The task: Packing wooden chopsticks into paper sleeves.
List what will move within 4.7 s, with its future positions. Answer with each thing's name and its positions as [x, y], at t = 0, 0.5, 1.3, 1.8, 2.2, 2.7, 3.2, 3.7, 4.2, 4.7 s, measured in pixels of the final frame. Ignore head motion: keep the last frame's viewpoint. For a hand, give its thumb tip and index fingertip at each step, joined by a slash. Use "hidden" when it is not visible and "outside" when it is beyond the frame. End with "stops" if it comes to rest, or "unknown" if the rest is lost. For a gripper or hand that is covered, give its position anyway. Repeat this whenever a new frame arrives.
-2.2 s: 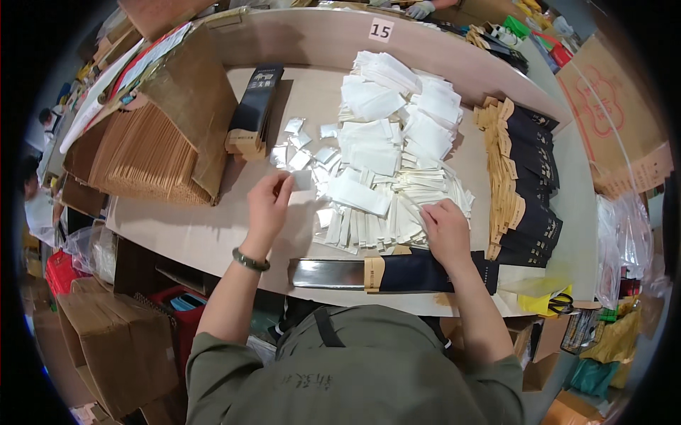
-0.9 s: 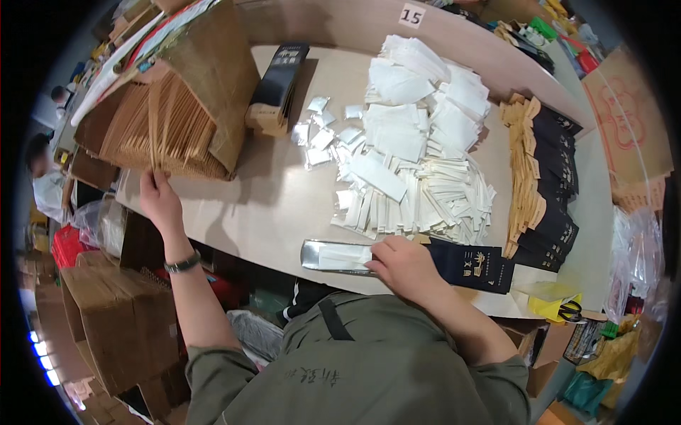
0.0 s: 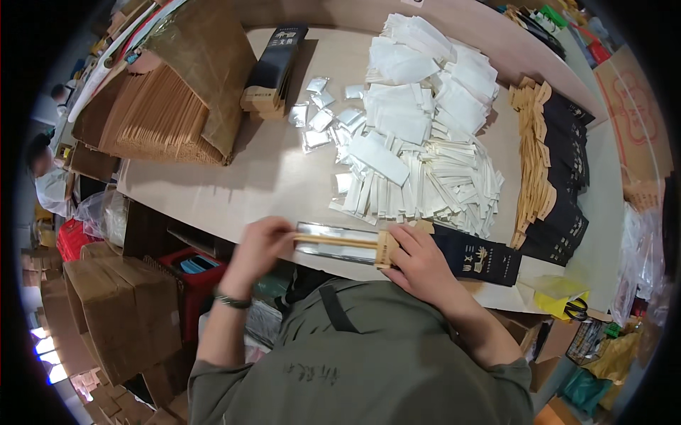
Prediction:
metal scoop: [338, 242] [338, 242] [409, 224] [363, 250] [342, 242] stops
black paper sleeve: [449, 255] [449, 255] [473, 258] hidden hidden hidden hidden hidden hidden hidden
black paper sleeve: hidden hidden hidden [453, 253] [439, 256] [439, 256] [439, 256] [449, 253] [459, 254] [447, 257]
pair of wooden chopsticks: hidden hidden hidden hidden hidden hidden hidden hidden [149, 129] [361, 242]
small clear sachet: hidden hidden hidden [316, 120] [316, 120] [296, 136] [337, 242] [309, 237] [309, 237] hidden
white folded napkin: hidden hidden hidden hidden hidden [372, 156] [358, 181] [337, 240] [351, 242] [351, 242]
thin white toothpick packet: hidden hidden hidden hidden [423, 188] [400, 203] [374, 221] [346, 239] [350, 240] hidden
left hand: [297, 238]/[296, 235] [375, 263]/[372, 227] [361, 265]/[357, 245] [341, 271]/[350, 228] [324, 152]/[325, 133] [312, 164]/[307, 155] [333, 236]/[330, 217] [180, 116]/[178, 112] [165, 179]/[177, 179] [331, 241]/[332, 235]
right hand: [388, 273]/[395, 257] [384, 264]/[384, 242] [408, 250]/[420, 242] [382, 246]/[389, 250] [420, 192]/[432, 196] [393, 170]/[398, 171] [378, 197]/[383, 194] [361, 248]/[365, 243] [387, 259]/[395, 244] [378, 270]/[386, 253]

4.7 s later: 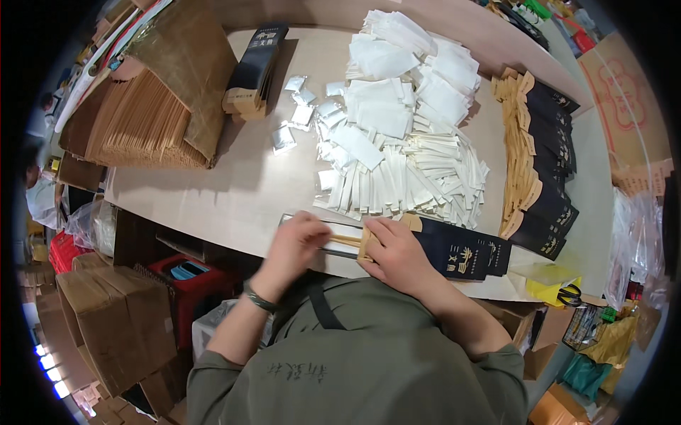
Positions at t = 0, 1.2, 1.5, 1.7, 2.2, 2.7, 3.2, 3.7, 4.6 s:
metal scoop: [332, 238] [393, 213] [364, 237] [352, 242] [313, 243] stops
black paper sleeve: [434, 250] [463, 249] hidden hidden hidden hidden hidden hidden hidden
black paper sleeve: hidden hidden [456, 246] [444, 244] [427, 243] [427, 243] [427, 243] [427, 243] [435, 247]
small clear sachet: [283, 137] [283, 137] [283, 137] [283, 137] [284, 138] [322, 225] [322, 235] [322, 235] hidden
white folded napkin: [358, 146] [358, 146] [358, 146] [358, 146] [358, 146] [358, 146] [358, 140] [346, 159] [333, 235]
thin white toothpick packet: hidden hidden hidden hidden [423, 185] [441, 176] hidden hidden hidden
left hand: [317, 240]/[318, 233] [348, 262]/[346, 235] [316, 261]/[319, 223] [337, 268]/[344, 226] [287, 149]/[289, 137] [334, 237]/[331, 226] [199, 136]/[189, 124] [160, 122]/[160, 121] [307, 237]/[307, 233]
right hand: [366, 266]/[372, 248] [395, 243]/[409, 239] [394, 232]/[401, 234] [374, 239]/[379, 240] [422, 195]/[431, 192] [433, 175]/[436, 176] [371, 159]/[376, 160] [360, 173]/[365, 173] [363, 264]/[368, 243]

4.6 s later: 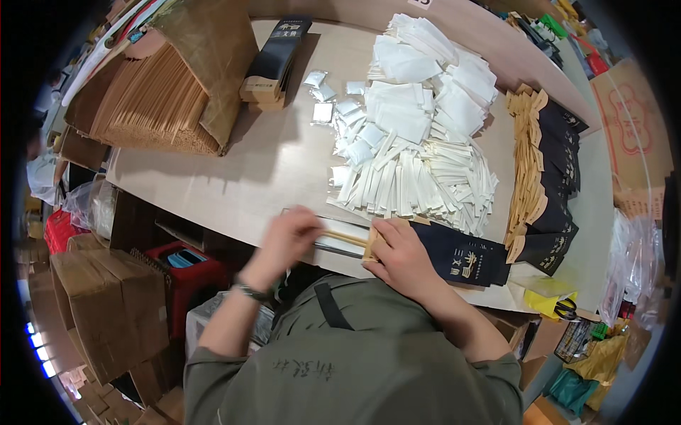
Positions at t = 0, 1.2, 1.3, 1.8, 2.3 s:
metal scoop: [332, 237] [448, 257] [416, 213] [391, 220] [372, 245]
black paper sleeve: [443, 253] [470, 259] [468, 260] hidden hidden
left hand: [317, 234]/[316, 230] [379, 285]/[376, 264] [364, 253]/[354, 237] [339, 250]/[337, 220] [322, 266]/[333, 225]
right hand: [371, 265]/[378, 244] [404, 260]/[414, 237] [397, 253]/[415, 245] [401, 248]/[417, 258] [394, 245]/[402, 249]

